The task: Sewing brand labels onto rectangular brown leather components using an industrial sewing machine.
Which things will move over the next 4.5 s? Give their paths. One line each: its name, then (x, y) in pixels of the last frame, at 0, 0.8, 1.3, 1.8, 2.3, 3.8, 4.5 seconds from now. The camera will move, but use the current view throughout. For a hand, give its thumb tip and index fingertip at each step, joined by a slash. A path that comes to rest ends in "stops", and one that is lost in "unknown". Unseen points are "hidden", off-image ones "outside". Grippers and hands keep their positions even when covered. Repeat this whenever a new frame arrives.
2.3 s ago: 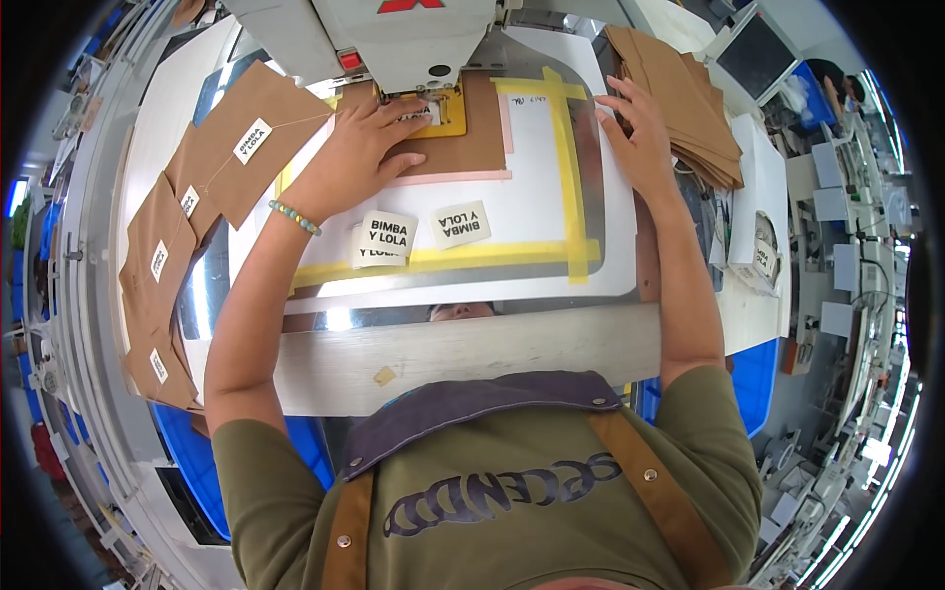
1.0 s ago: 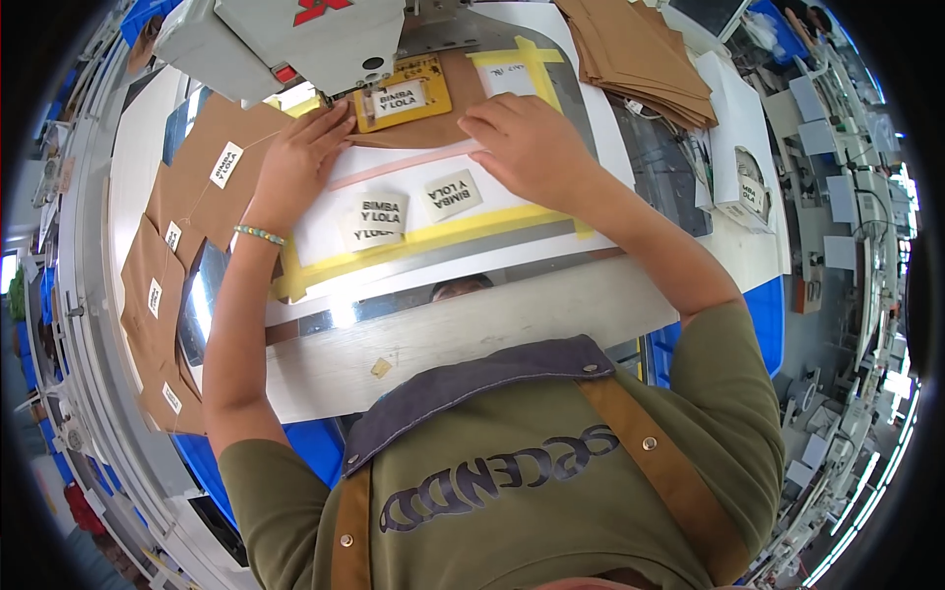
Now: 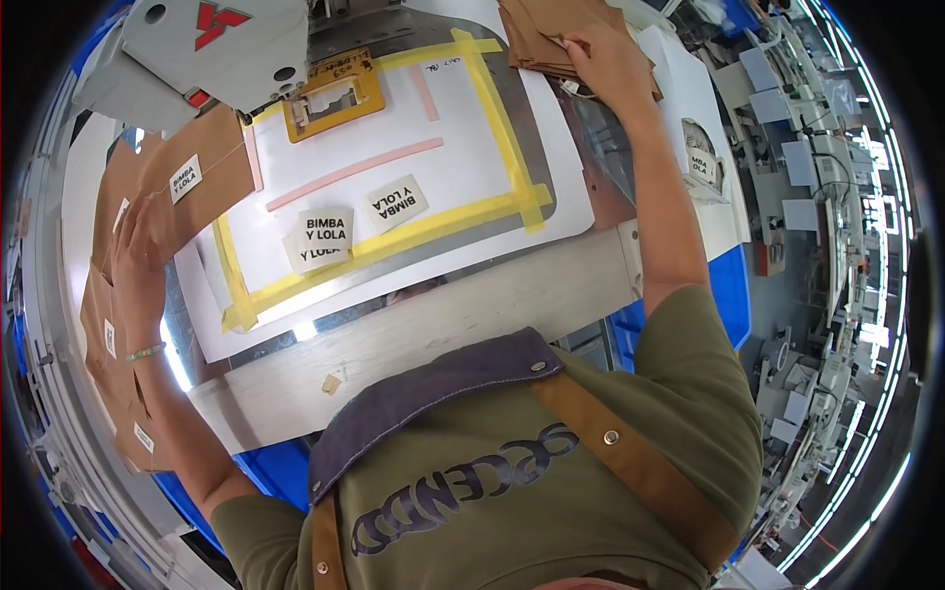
brown leather piece: (564, 27) (459, 83) (366, 120) (327, 125) stops
left hand: (139, 242)/(145, 199) (373, 163)/(373, 155) (281, 181)/(284, 173) (275, 225)/(283, 174) (288, 220)/(289, 176) (277, 232)/(279, 187) (267, 233)/(272, 192)
right hand: (569, 44)/(569, 36) (429, 172)/(419, 154) (454, 163)/(440, 146) (432, 152)/(421, 102) (432, 169)/(408, 117) unknown

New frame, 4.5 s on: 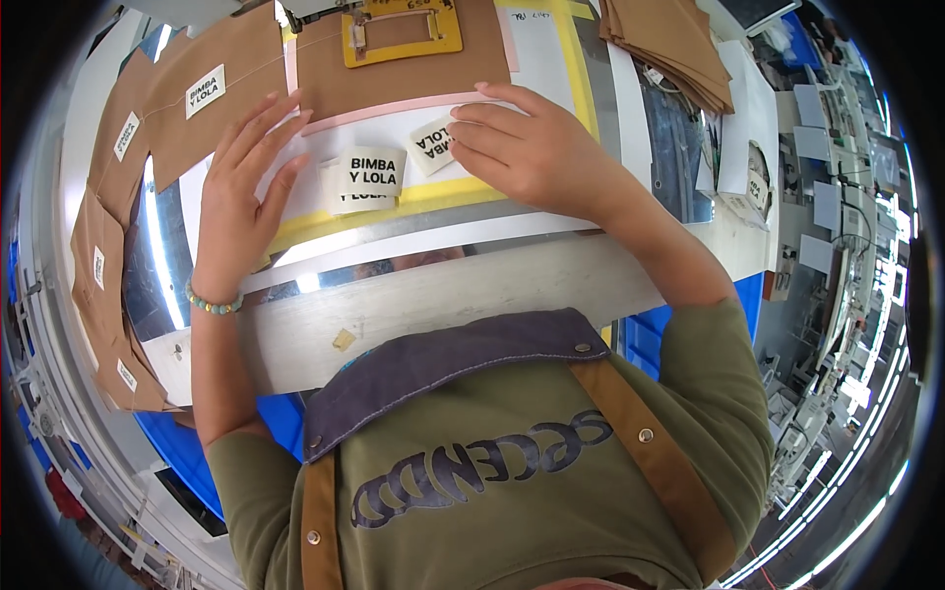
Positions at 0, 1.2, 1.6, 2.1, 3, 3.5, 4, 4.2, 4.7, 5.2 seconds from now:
brown leather piece: (399, 47) (399, 47) (399, 47) (399, 47) (399, 47) (399, 47) (399, 47) (399, 47) (399, 47) (359, 46)
white BIMBA Y LOLA label: (437, 145) (407, 55) (392, 33) (397, 33) (393, 33) (396, 32) (390, 19) (393, 9) (397, 10) (353, 36)
left hand: (293, 161)/(307, 115) (351, 129)/(362, 83) (368, 103)/(387, 54) (366, 95)/(375, 44) (330, 92)/(342, 52) (298, 104)/(308, 71) (252, 117)/(306, 66) (246, 116)/(300, 84) (289, 101)/(316, 67) (334, 87)/(348, 45)
right hand: (478, 157)/(460, 144) (454, 72)/(445, 63) (432, 55)/(417, 41) (437, 74)/(430, 39) (412, 76)/(393, 44) (410, 77)/(395, 44) (404, 58)/(392, 28) (401, 49)/(388, 18) (529, 16)/outside (550, 6)/outside

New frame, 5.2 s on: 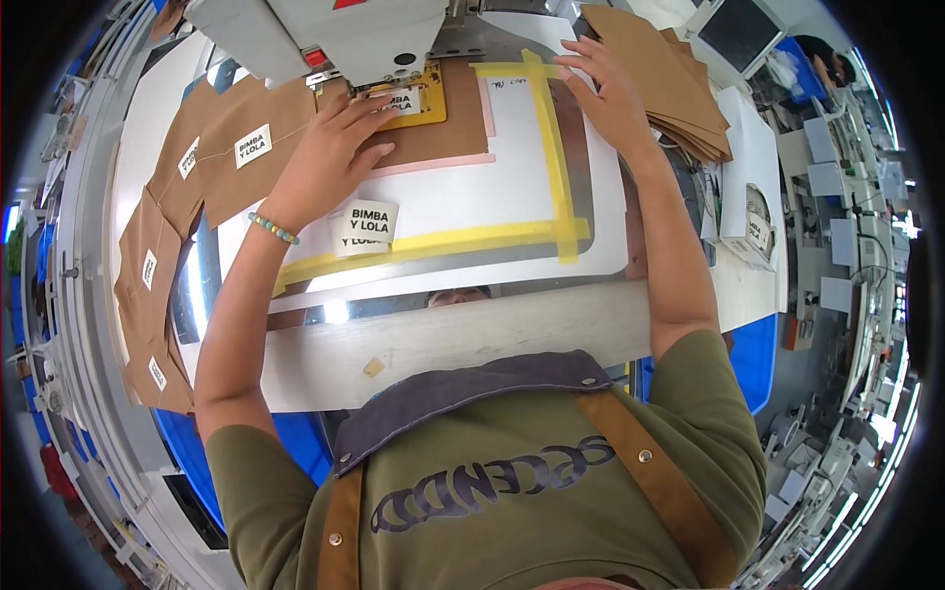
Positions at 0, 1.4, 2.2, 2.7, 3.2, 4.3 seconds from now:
brown leather piece: (405, 118) (396, 103) (400, 109) (414, 119) (263, 136) (261, 133)
white BIMBA Y LOLA label: (397, 103) (392, 88) (409, 100) (330, 115) (248, 142) (248, 143)
left hand: (380, 147)/(393, 111) (380, 129)/(388, 97) (364, 160)/(361, 109) (354, 168)/(354, 163) (233, 173)/(224, 152) (494, 235)/(481, 226)
right hand: (561, 76)/(556, 60) (561, 77)/(556, 67) (483, 149)/(487, 127) (482, 156)/(485, 150) (466, 133)/(474, 137) (467, 201)/(418, 195)

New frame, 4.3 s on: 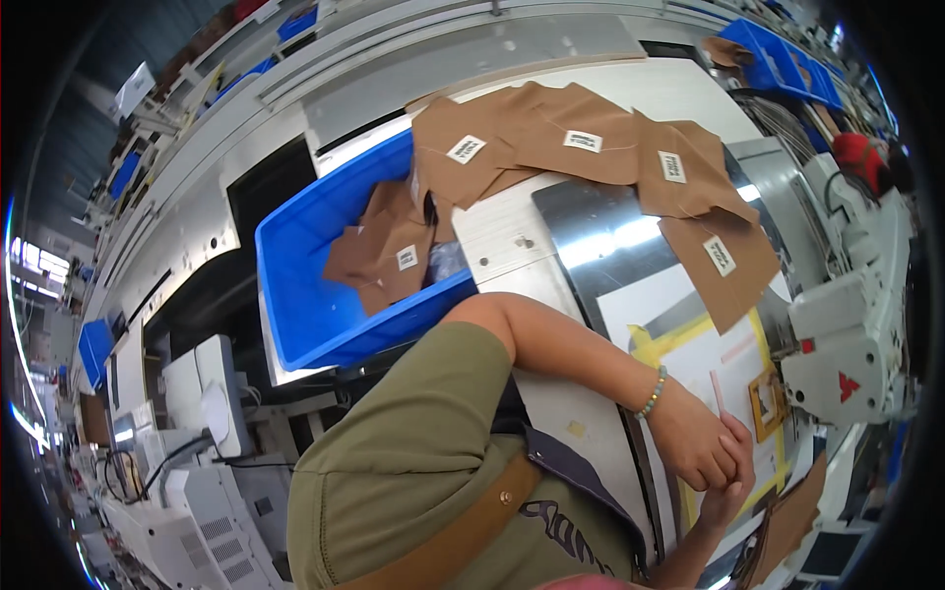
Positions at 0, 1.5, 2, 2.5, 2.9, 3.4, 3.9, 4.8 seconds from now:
left hand: (688, 486)/(692, 475) (730, 488)/(748, 465) (710, 509)/(734, 488) (675, 532)/(705, 515) (707, 461)/(745, 469) (713, 470)/(743, 470) (692, 482)/(737, 479) (690, 478)/(736, 476)
right hand: (735, 480)/(717, 435) (728, 370)/(717, 335) (727, 361)/(721, 326) (752, 421)/(752, 396) (730, 432)/(733, 412) (718, 438)/(725, 419) (713, 436)/(715, 426) (719, 429)/(724, 412)

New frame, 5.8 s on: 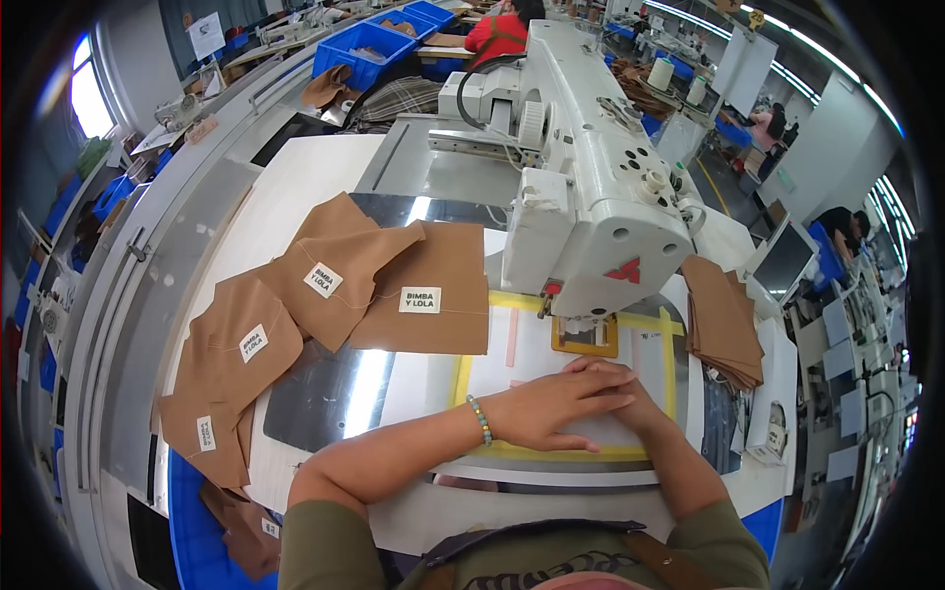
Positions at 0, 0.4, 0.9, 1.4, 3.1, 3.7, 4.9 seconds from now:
left hand: (590, 455)/(634, 398) (590, 454)/(631, 397) (588, 460)/(636, 397) (589, 462)/(635, 399) outside unknown
right hand: (580, 388)/(576, 389) (580, 393)/(566, 381) (584, 388)/(564, 381) (578, 402)/(569, 381) (560, 432)/(557, 392) (557, 429)/(551, 392) (550, 436)/(557, 408)

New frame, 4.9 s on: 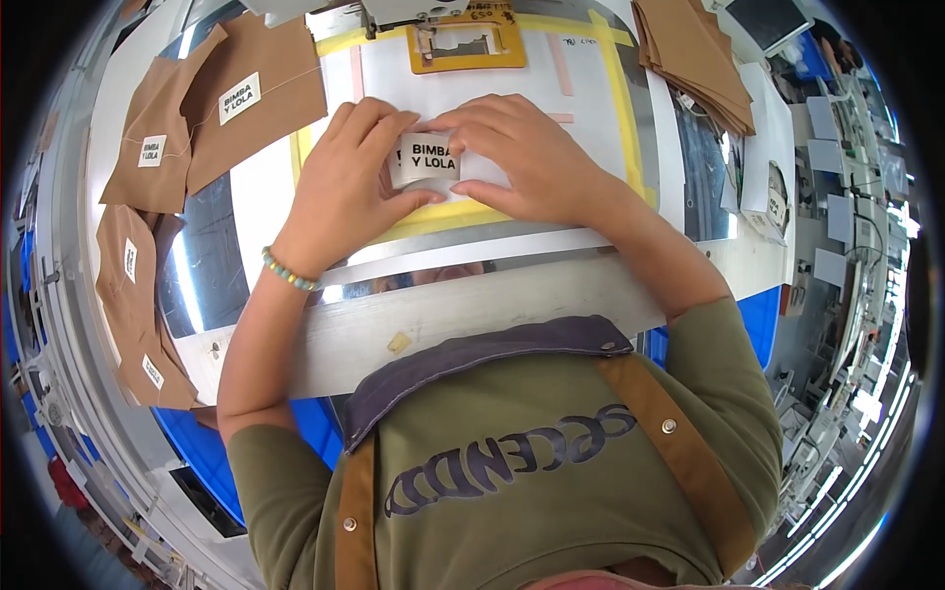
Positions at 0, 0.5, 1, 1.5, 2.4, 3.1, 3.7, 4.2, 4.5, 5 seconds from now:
small stack of white brand labels: (428, 158) (441, 164) (461, 168) (475, 175) stops
left hand: (430, 191)/(416, 129) (438, 203)/(431, 140) (430, 209)/(455, 144) (451, 211)/(470, 151) (464, 211)/(490, 152) stops
right hand: (459, 194)/(454, 154) (460, 197)/(457, 167) (638, 75)/(646, 48) (673, 81)/(675, 70) (672, 85)/(674, 64) (679, 81)/(676, 65) stops

